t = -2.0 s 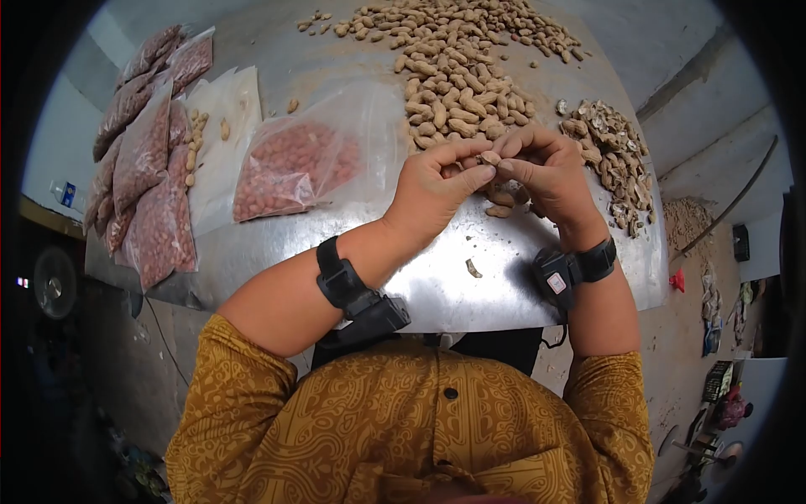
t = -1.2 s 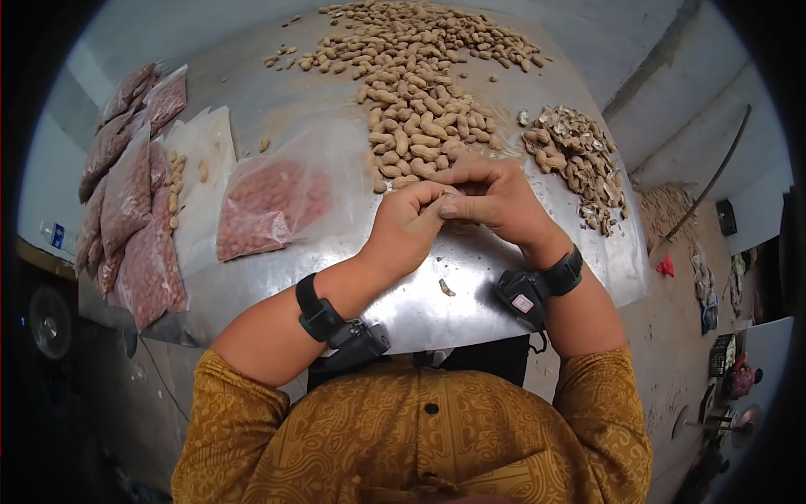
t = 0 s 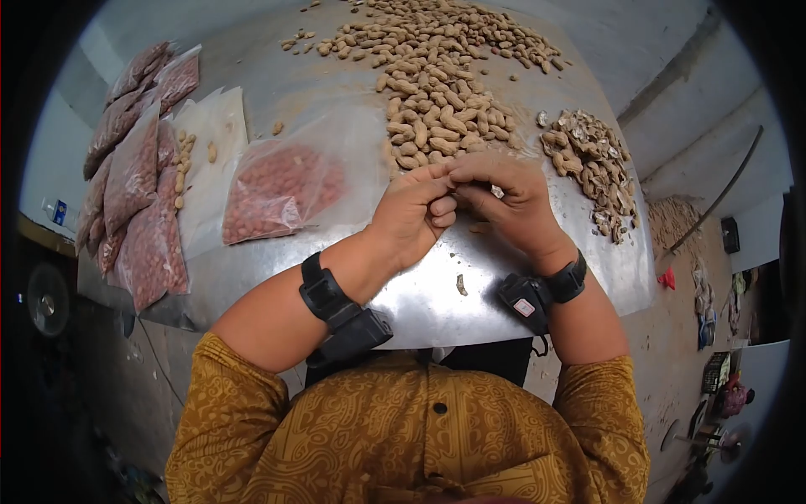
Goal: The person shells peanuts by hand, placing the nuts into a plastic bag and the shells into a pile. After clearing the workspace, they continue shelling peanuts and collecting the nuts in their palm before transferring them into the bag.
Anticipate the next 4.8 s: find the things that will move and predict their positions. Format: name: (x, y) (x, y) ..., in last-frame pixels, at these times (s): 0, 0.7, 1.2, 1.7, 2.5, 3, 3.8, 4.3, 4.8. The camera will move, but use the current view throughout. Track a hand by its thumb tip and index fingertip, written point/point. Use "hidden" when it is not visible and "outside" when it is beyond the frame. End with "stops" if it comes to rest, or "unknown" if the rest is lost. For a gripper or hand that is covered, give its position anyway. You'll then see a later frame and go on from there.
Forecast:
peanut pod: (482, 215) (482, 215) (480, 215) (480, 179) hidden hidden hidden hidden hidden
peanut pod: hidden hidden hidden hidden (514, 198) (483, 173) (468, 188) (469, 171) (461, 184)
left hand: (448, 178)/(460, 171) (438, 169)/(459, 171) (431, 165)/(456, 169) (470, 191)/(474, 176) (455, 180)/(465, 179) (472, 192)/(473, 173) (465, 193)/(469, 186) (452, 168)/(464, 174) (443, 177)/(454, 183)
right hand: (464, 189)/(460, 173) (556, 138)/(561, 128) (492, 212)/(488, 206) (492, 189)/(493, 172) (524, 205)/(517, 190) (499, 170)/(500, 170) (462, 204)/(455, 180) (475, 189)/(475, 166) (468, 199)/(458, 173)

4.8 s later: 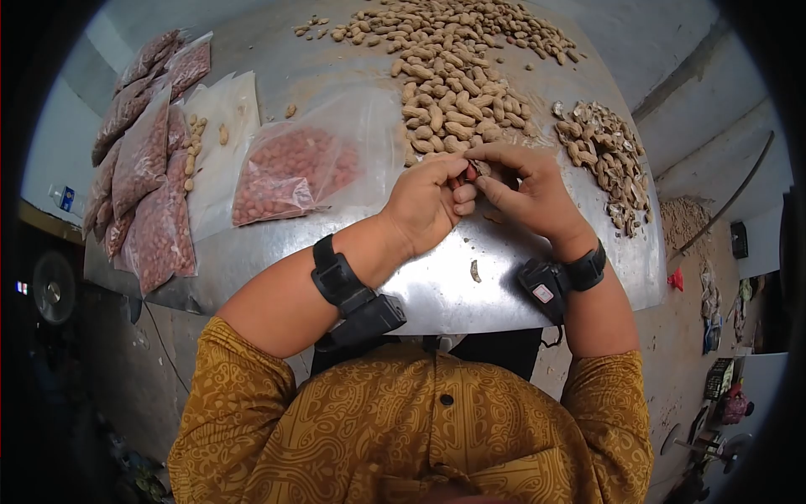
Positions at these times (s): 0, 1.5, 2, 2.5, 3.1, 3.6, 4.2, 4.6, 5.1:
peanut pod: hidden (502, 166) (487, 161) (482, 163) (472, 167) (473, 162) (475, 157) hidden hidden
left hand: (459, 160)/(470, 166) (485, 177)/(491, 162) (483, 168)/(487, 158) (482, 169)/(489, 165) (471, 170)/(474, 166) (468, 165)/(471, 165) (473, 162)/(477, 160) (467, 157)/(473, 156) (460, 153)/(475, 161)
right hand: (484, 182)/(475, 156) (522, 162)/(519, 153) (499, 171)/(499, 156) (494, 175)/(489, 160) (483, 176)/(481, 164) (485, 162)/(478, 158) (481, 161)/(474, 150) (616, 117)/(624, 106) (541, 162)/(535, 156)

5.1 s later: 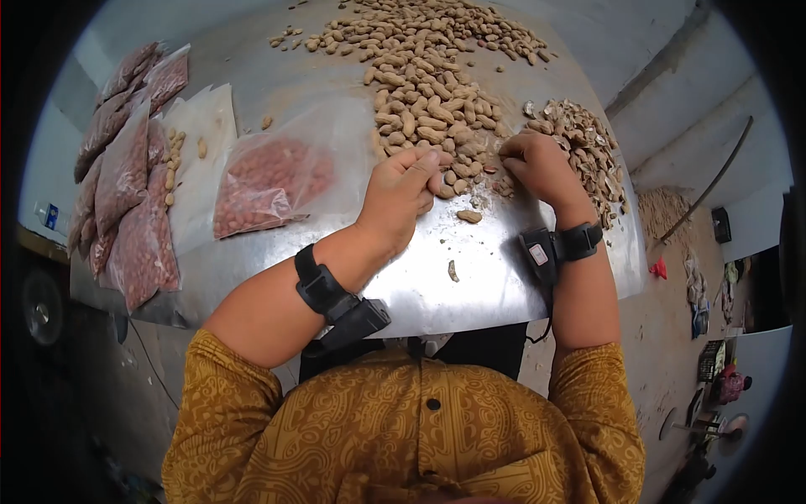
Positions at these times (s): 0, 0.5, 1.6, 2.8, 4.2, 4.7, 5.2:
peanut pod: (470, 215) (470, 215) (470, 215) (471, 162) (455, 162) (449, 151) (451, 153)
left hand: (432, 156)/(446, 164) (451, 161)/(464, 180) (428, 152)/(459, 180) (449, 170)/(455, 161) (448, 158)/(453, 161) (430, 148)/(446, 147) (429, 151)/(446, 156)
right hand: (513, 161)/(507, 155) (496, 172)/(497, 168) (490, 163)/(489, 155) (481, 166)/(474, 156) (452, 174)/(444, 154) (454, 165)/(454, 136) (457, 163)/(453, 137)

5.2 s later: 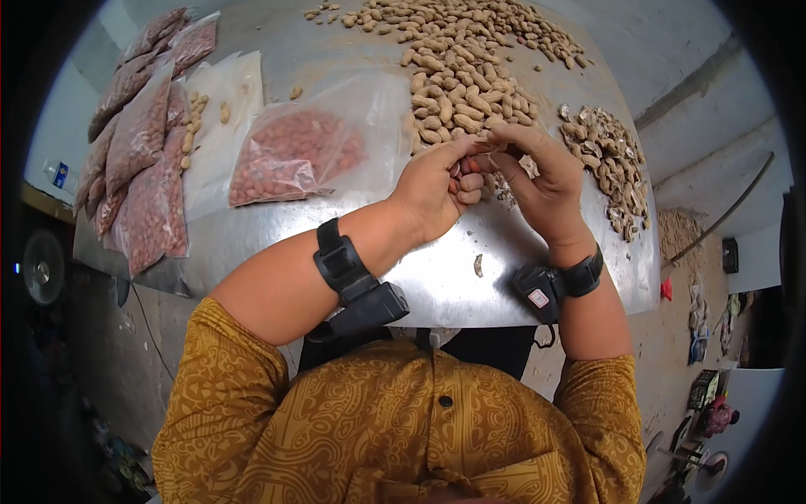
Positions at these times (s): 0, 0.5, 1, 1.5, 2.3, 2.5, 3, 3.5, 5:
peanut pod: hidden hidden (527, 114) (494, 148) (483, 137) (485, 133) (483, 134) (475, 143) hidden
handful of red peanut kernels: (458, 176) (466, 172) (459, 179) (459, 154) (451, 145) (449, 145) (452, 157) (455, 168) hidden
left hand: (468, 139)/(486, 146) (473, 140)/(488, 146) (477, 147)/(488, 144) (488, 150)/(495, 140) (482, 140)/(483, 136) (484, 138)/(487, 132) (468, 132)/(481, 139) (462, 139)/(465, 154) (483, 143)/(490, 137)
right hand: (498, 155)/(500, 127) (580, 123)/(583, 111) (532, 113)/(531, 104) (510, 143)/(498, 138) (486, 147)/(481, 153) (494, 141)/(485, 148) (496, 138)/(489, 136) (489, 149)/(481, 142) (538, 134)/(534, 128)

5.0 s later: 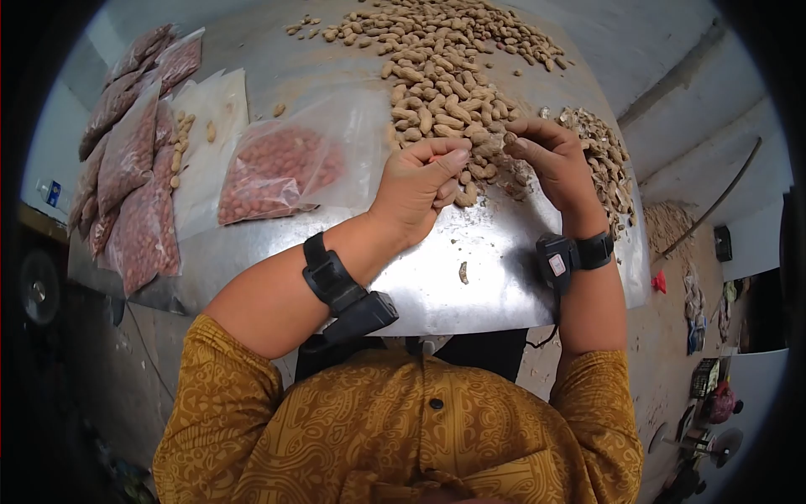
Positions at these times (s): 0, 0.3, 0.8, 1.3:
peanut pod: (511, 139) (484, 158) (482, 171) (474, 173)
left hand: (461, 153)/(469, 146) (477, 164)/(484, 145) (481, 178)/(483, 174) (478, 175)/(479, 180)
right hand: (517, 140)/(513, 134) (500, 155)/(492, 144) (479, 188)/(464, 145) (467, 189)/(460, 156)

